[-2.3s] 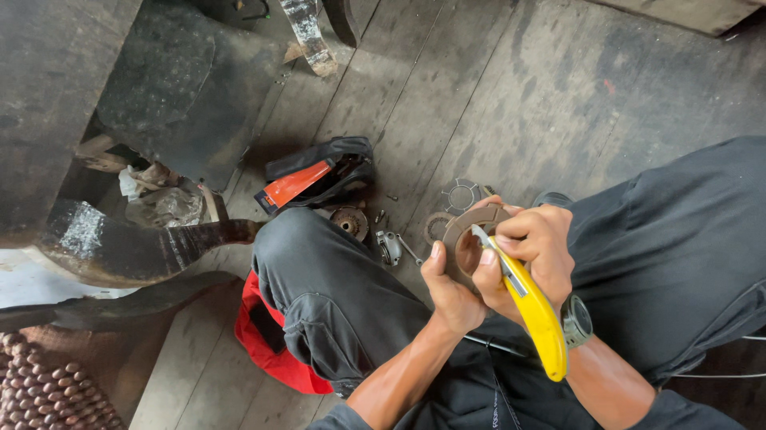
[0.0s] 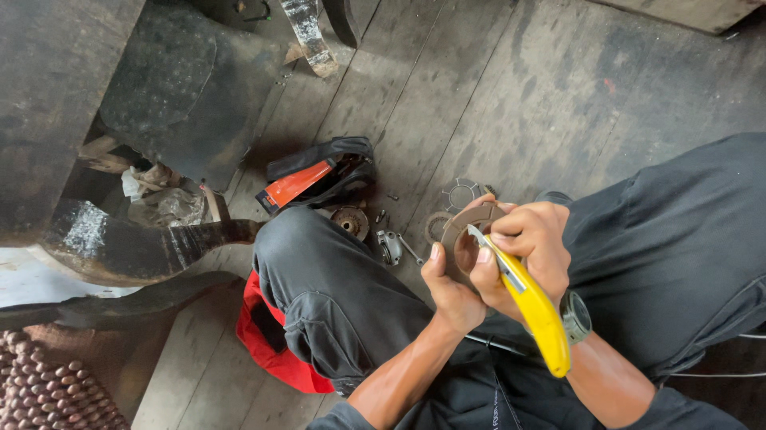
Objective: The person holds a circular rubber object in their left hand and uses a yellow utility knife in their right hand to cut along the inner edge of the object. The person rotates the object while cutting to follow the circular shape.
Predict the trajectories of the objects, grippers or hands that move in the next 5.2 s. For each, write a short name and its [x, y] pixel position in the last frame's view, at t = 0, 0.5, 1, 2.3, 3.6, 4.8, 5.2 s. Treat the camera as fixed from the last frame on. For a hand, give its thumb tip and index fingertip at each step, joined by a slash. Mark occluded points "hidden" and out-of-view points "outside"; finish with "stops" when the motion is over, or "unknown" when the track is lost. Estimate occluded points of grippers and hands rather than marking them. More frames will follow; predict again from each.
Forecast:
brown grooved ring disc: [480, 248] [480, 248] [480, 248] [480, 249] [481, 237] [453, 139] [438, 142]
yellow utility knife: [530, 299] [527, 297] [530, 297] [530, 300] [578, 243] [516, 98] [528, 151]
left hand: [442, 246]/[490, 191] [442, 246]/[490, 191] [445, 248]/[490, 193] [447, 250]/[494, 193] [430, 240]/[459, 182] [398, 113]/[466, 100] [384, 117]/[455, 80]
right hand: [477, 249]/[492, 251] [481, 246]/[495, 248] [474, 253]/[486, 253] [478, 252]/[492, 253] [537, 193]/[539, 186] [455, 68]/[460, 46] [472, 122]/[472, 88]

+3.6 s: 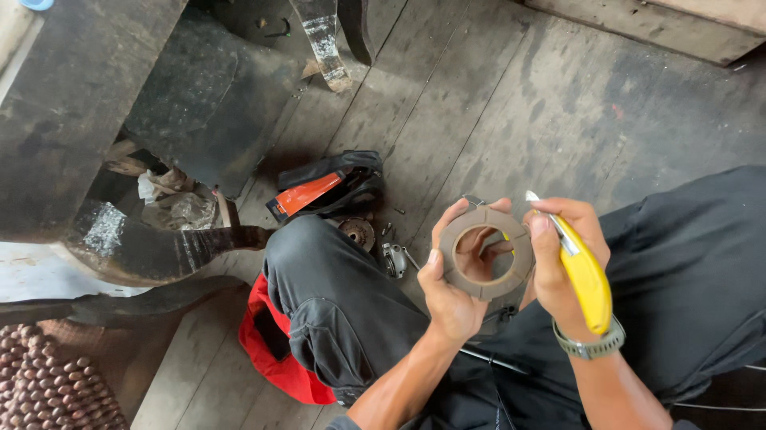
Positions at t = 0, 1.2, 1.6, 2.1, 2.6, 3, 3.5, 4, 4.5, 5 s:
brown grooved ring disc: [485, 253] [461, 158] [446, 161] [449, 169] [455, 173] [456, 174] stops
yellow utility knife: [579, 263] [522, 123] [532, 173] [503, 196] [505, 206] [502, 207] [506, 211] [506, 216] [505, 216] [514, 215]
left hand: [435, 254]/[465, 199] [409, 132]/[474, 122] [396, 136]/[464, 103] [408, 148]/[472, 114] [414, 155]/[475, 122] [415, 157]/[474, 125] [415, 159]/[475, 124] stops
right hand: [540, 213]/[543, 206] [465, 92]/[469, 73] [479, 144]/[480, 112] [440, 153]/[448, 140] [443, 154]/[451, 157] [442, 156]/[451, 155] [443, 161]/[455, 160] [444, 164]/[452, 161] [445, 161]/[453, 161] [448, 162]/[459, 165]

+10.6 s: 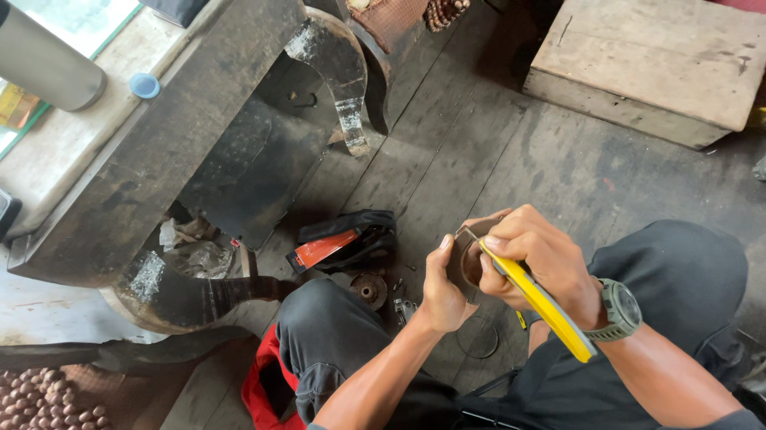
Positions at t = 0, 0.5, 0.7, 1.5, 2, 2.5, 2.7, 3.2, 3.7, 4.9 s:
yellow utility knife: [539, 299] [539, 297] [542, 300] [541, 299] [541, 302] [545, 301] [552, 304] [562, 304] [546, 307] [546, 305]
right hand: [481, 252]/[489, 246] [482, 251]/[491, 245] [492, 283]/[491, 246] [480, 261]/[490, 248] [483, 256]/[491, 249] [487, 257]/[493, 251] [488, 257]/[496, 254] [491, 256]/[497, 254] [485, 257]/[492, 256] [486, 267]/[496, 255]

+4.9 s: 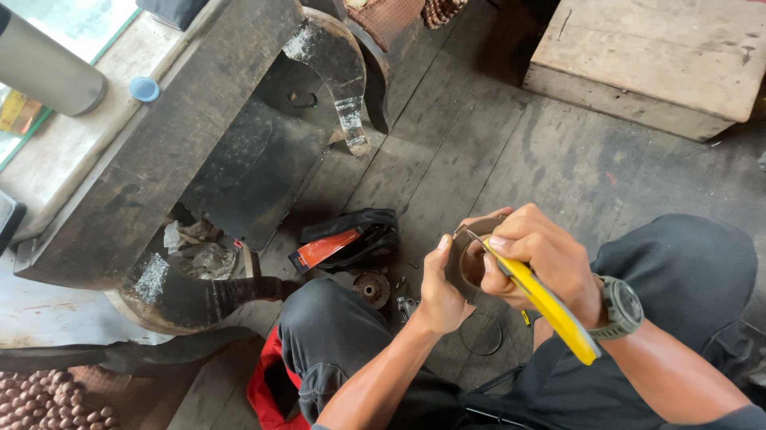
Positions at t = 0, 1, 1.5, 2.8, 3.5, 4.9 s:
brown grooved ring disc: [481, 260] [481, 261] [482, 262] [485, 262] [489, 268] [493, 249]
yellow utility knife: [543, 300] [540, 305] [535, 310] [540, 309] [597, 285] [564, 247]
left hand: [444, 242]/[499, 214] [446, 244]/[498, 216] [449, 246]/[501, 216] [450, 246]/[502, 217] [447, 234]/[516, 219] [436, 217]/[504, 205]
right hand: [484, 263]/[493, 251] [480, 252]/[488, 252] [479, 252]/[486, 255] [483, 253]/[494, 255] [543, 245]/[559, 229] [511, 210]/[527, 190]

